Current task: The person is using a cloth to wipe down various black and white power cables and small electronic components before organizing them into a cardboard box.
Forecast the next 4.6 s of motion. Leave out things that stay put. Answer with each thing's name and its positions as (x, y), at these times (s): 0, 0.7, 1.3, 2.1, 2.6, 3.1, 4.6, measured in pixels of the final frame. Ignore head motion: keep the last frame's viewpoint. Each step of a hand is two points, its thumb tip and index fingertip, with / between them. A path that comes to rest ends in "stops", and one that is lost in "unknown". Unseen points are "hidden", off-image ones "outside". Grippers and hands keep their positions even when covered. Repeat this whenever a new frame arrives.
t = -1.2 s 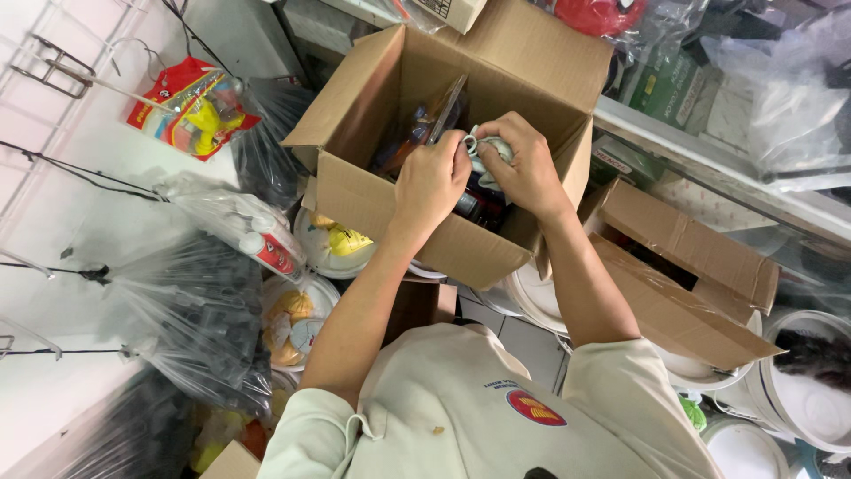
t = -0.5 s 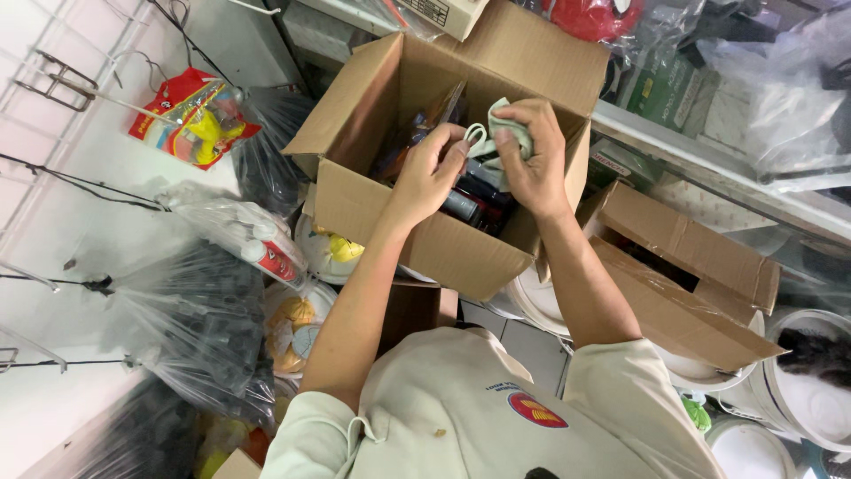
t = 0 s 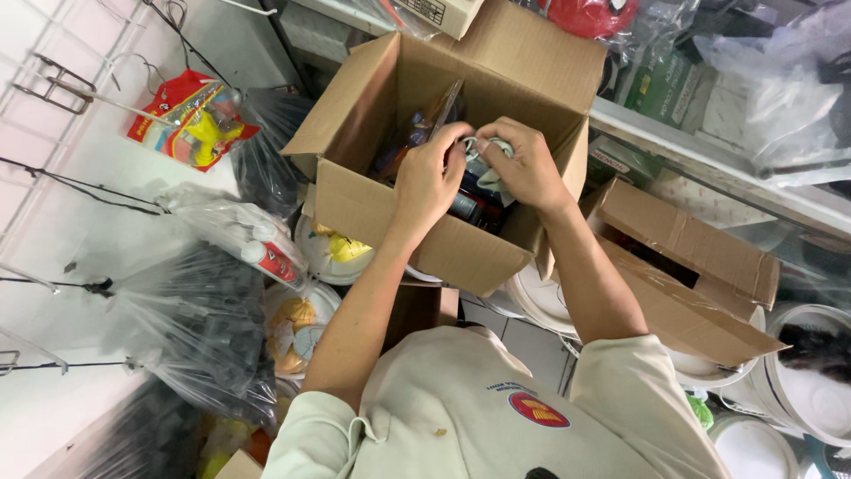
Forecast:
white power cable with plug: (471, 144) (465, 146) (474, 140) (465, 142) (473, 142) (469, 142) (489, 129)
left hand: (462, 145)/(464, 125) (456, 141)/(456, 136) (465, 154)/(467, 141) (462, 150)/(457, 152) (469, 152)/(467, 145) (464, 152)/(463, 139) (475, 155)/(470, 124)
right hand: (480, 145)/(479, 142) (488, 139)/(486, 129) (475, 145)/(480, 133) (473, 150)/(473, 137) (482, 146)/(490, 135) (482, 150)/(492, 147) (509, 118)/(506, 127)

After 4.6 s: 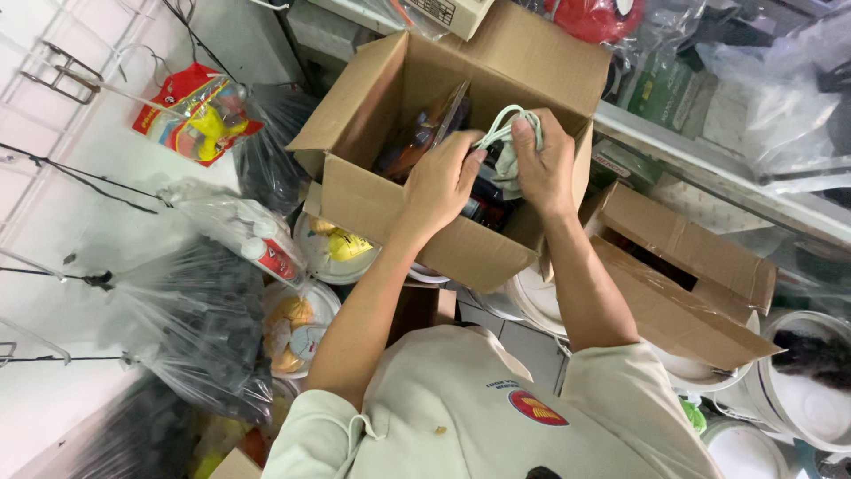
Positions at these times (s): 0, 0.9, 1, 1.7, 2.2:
white power cable with plug: (497, 129) (461, 139) (461, 138) (430, 174) (349, 240)
pale green wiping cloth: (509, 162) (496, 151) (494, 163) (534, 175) (407, 288)
left hand: (483, 154)/(479, 123) (474, 144)/(462, 140) (473, 141)/(461, 145) (450, 181)/(441, 177) (367, 281)/(337, 283)
right hand: (518, 118)/(514, 127) (484, 155)/(487, 133) (478, 171)/(477, 137) (534, 184)/(543, 159) (365, 261)/(317, 224)

